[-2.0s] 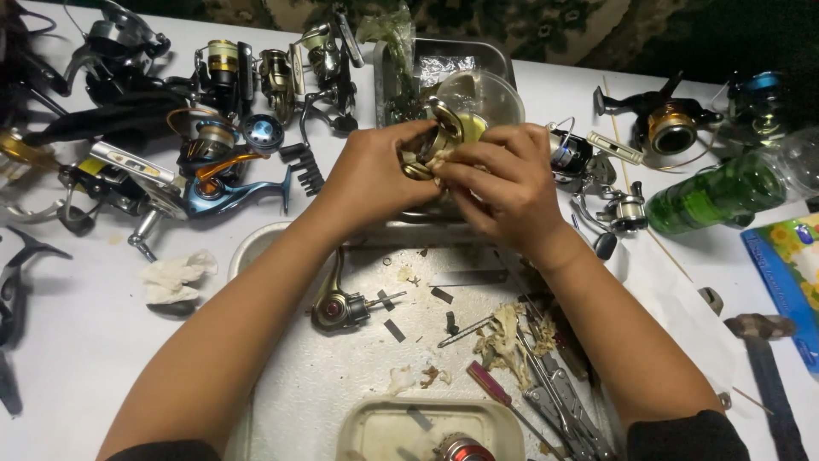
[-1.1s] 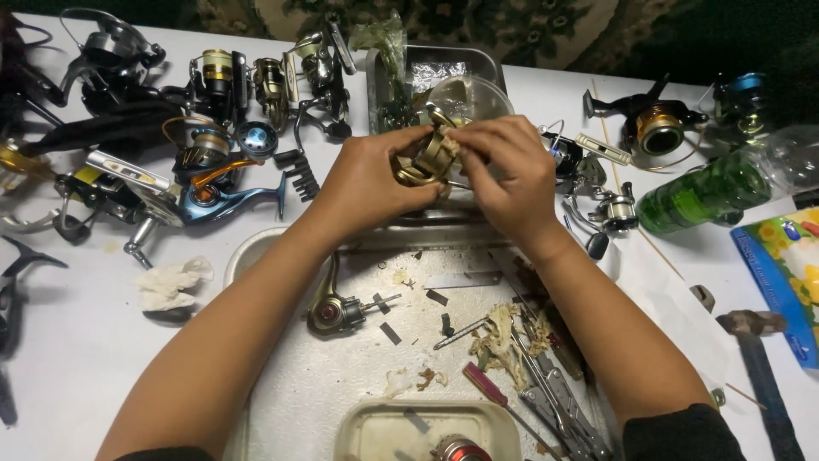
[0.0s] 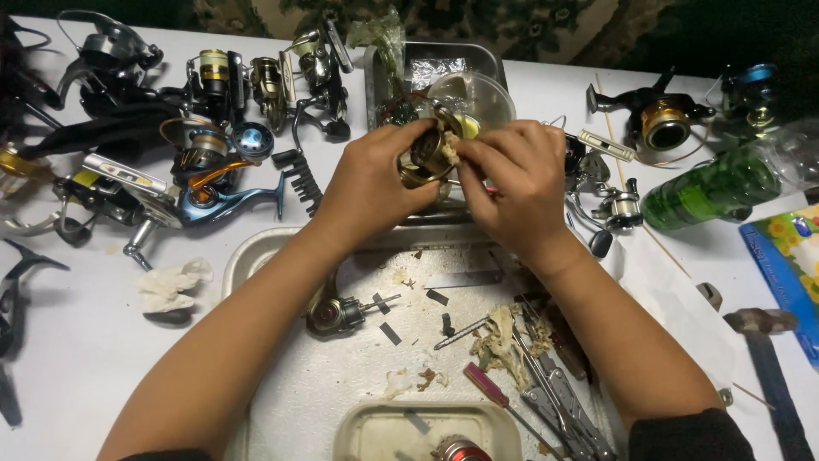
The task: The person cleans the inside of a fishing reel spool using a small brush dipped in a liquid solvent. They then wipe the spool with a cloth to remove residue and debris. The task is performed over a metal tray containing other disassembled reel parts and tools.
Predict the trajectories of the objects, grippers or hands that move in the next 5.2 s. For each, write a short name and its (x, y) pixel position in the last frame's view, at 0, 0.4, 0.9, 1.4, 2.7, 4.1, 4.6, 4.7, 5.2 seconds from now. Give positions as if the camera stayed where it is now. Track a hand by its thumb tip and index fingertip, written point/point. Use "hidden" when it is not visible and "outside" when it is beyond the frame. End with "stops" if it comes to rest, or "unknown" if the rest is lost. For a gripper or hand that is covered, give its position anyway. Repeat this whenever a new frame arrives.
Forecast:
gold reel rotor with red bail wire: (431, 147) (429, 142) (424, 138) (430, 130) (421, 125) (388, 118) (479, 93) (485, 94) (465, 107)
larger stained tissue wad: (449, 147) (436, 166) (432, 163) (491, 117) (440, 165) hidden (384, 129) (382, 145) (375, 147)
left hand: (441, 185)/(427, 123) (436, 184)/(427, 121) (433, 182)/(420, 120) (445, 181)/(426, 107) (422, 168)/(426, 120) (346, 112)/(398, 116) (400, 161)/(401, 93) (390, 146)/(398, 97) (368, 142)/(386, 144)
right hand: (460, 153)/(455, 149) (435, 172)/(438, 181) (445, 169)/(441, 173) (495, 133)/(493, 110) (439, 180)/(434, 175) (477, 167)/(448, 133) (532, 111)/(520, 100) (539, 112)/(526, 101) (516, 130)/(502, 119)

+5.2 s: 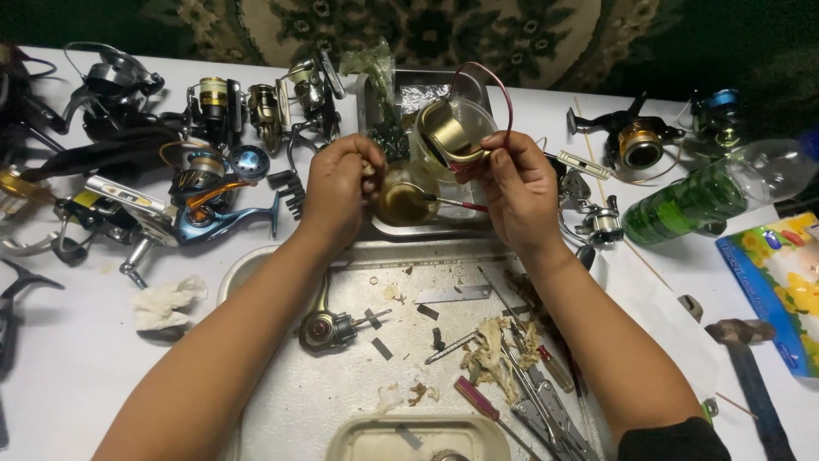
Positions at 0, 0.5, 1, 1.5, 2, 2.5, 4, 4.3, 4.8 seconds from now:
gold reel rotor with red bail wire: (452, 132) (445, 139) (477, 144) (492, 145) (483, 143) (436, 176) (455, 242) (466, 297) (503, 304)
larger stained tissue wad: (367, 169) (373, 172) (379, 174) (390, 210) (401, 248) (412, 287) stops
left hand: (361, 164)/(377, 165) (345, 161)/(340, 170) (374, 146)/(390, 122) (388, 161)/(406, 136) (466, 284)/(477, 280) (452, 211)/(427, 147) (465, 261)/(440, 188) (485, 310)/(486, 246) (445, 189)/(467, 200)
right hand: (499, 153)/(486, 143) (493, 154)/(479, 145) (527, 134)/(512, 132) (525, 130)/(515, 146) (521, 135)/(509, 154) (466, 167)/(441, 157) (464, 290)/(456, 201) (465, 330)/(452, 267) (522, 303)/(503, 269)

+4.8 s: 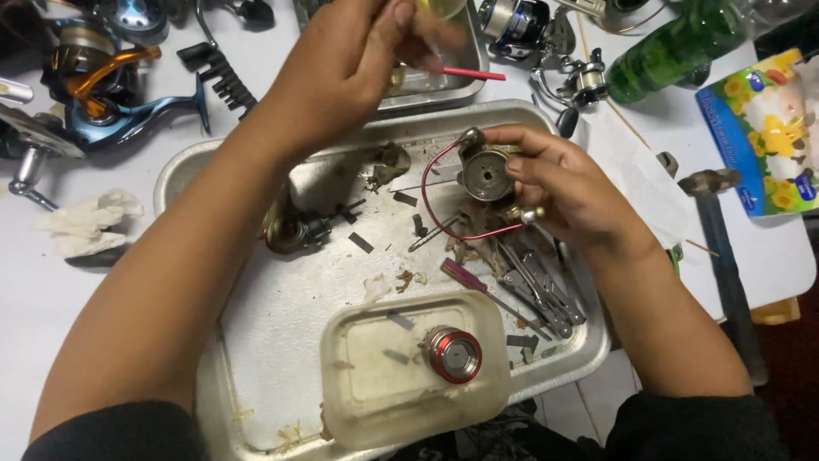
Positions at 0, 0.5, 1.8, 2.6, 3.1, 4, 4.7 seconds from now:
gold reel rotor with red bail wire: (486, 175) (432, 142) (446, 166) (424, 181) (421, 184) (420, 178) (413, 163)
small stained tissue scrap: hidden hidden (511, 157) (422, 181) (421, 178) (420, 173) (443, 150)
left hand: (412, 10)/(441, 34) (385, 89)/(432, 83) (395, 94)/(469, 100) (394, 116)/(450, 123) (396, 123)/(450, 130) (385, 109)/(448, 125) (428, 156)/(431, 93)
right hand: (507, 169)/(484, 137) (453, 130)/(446, 73) (518, 170)/(531, 153) (429, 178)/(425, 175) (419, 168)/(422, 167) (429, 161)/(432, 155) (455, 150)/(438, 130)

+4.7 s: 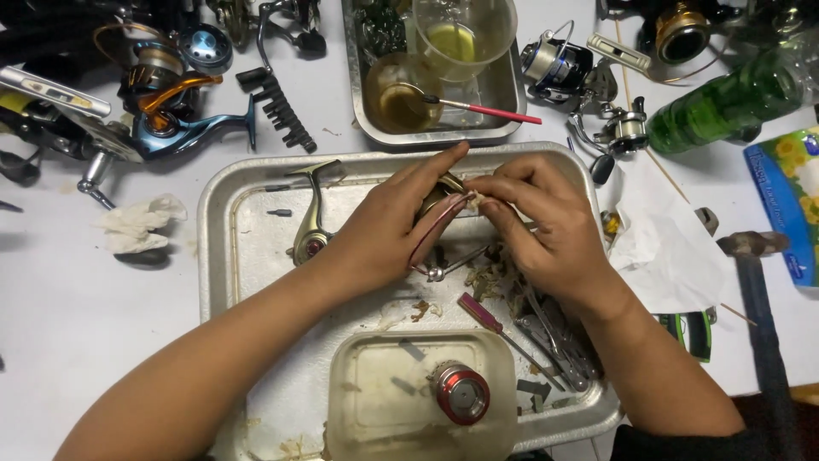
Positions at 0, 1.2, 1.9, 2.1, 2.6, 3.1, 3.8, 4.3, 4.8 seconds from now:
gold reel rotor with red bail wire: (443, 209) (441, 224) (439, 234) (438, 241) (436, 228) (446, 226) (432, 202) (420, 178) (446, 190)
small stained tissue scrap: (473, 200) (519, 201) hidden hidden hidden (465, 249) (514, 218) (488, 186) (520, 171)
left hand: (458, 205)/(467, 143) (436, 168)/(460, 201) (446, 186)/(434, 206) (445, 196)/(437, 208) (439, 183)/(424, 187) (426, 179)/(443, 217) (400, 161)/(438, 199) (370, 150)/(431, 155) (416, 177)/(456, 127)
right hand: (485, 202)/(470, 180) (521, 201)/(502, 197) (467, 250)/(461, 239) (464, 263)/(453, 259) (441, 267)/(442, 259) (464, 247)/(469, 256) (521, 205)/(522, 216) (469, 205)/(471, 207) (503, 185)/(511, 175)

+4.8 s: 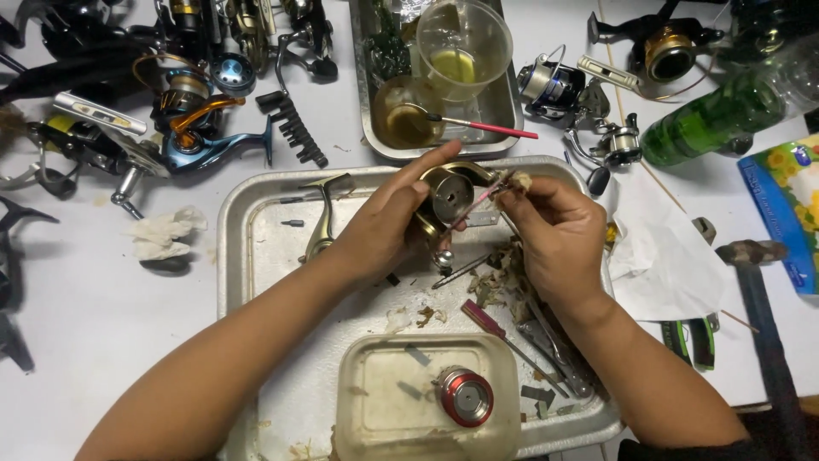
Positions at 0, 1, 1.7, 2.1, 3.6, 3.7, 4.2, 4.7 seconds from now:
gold reel rotor with red bail wire: (448, 200) (468, 209) (461, 201) (470, 200) (450, 222) (446, 225) (442, 230) (435, 220)
small stained tissue scrap: (517, 182) (486, 201) (452, 225) (479, 206) hidden hidden hidden hidden
left hand: (420, 188)/(457, 143) (473, 248)/(473, 151) (452, 199)/(464, 163) (469, 223)/(472, 168) (438, 212)/(451, 173) (438, 217)/(449, 176) (434, 221)/(455, 173) (428, 208)/(447, 166)
right hand: (501, 195)/(508, 186) (485, 201)/(487, 198) (461, 229)/(456, 223) (489, 200)/(487, 193) (462, 216)/(467, 214) (462, 214)/(464, 216) (455, 223)/(458, 214) (453, 216)/(454, 209)

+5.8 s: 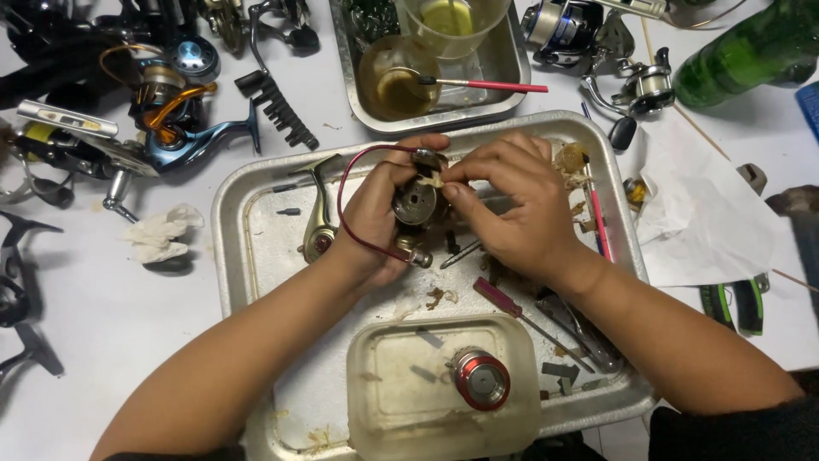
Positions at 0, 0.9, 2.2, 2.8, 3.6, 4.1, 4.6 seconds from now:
gold reel rotor with red bail wire: (416, 202) (426, 197) (428, 180) (424, 213) (414, 389) (418, 378) (416, 376)
small stained tissue scrap: (433, 181) (434, 182) hidden (566, 144) (531, 258) (553, 243) (579, 227)
left hand: (413, 169)/(441, 141) (423, 164)/(453, 168) (368, 122)/(441, 118) (438, 212)/(456, 126) (415, 382)/(449, 341) (420, 368)/(462, 331) unknown
right hand: (447, 183)/(445, 178) (447, 184)/(450, 179) (483, 209)/(449, 186) (585, 142)/(592, 94) (542, 243)/(522, 240) (548, 244)/(528, 241) (596, 209)/(573, 220)

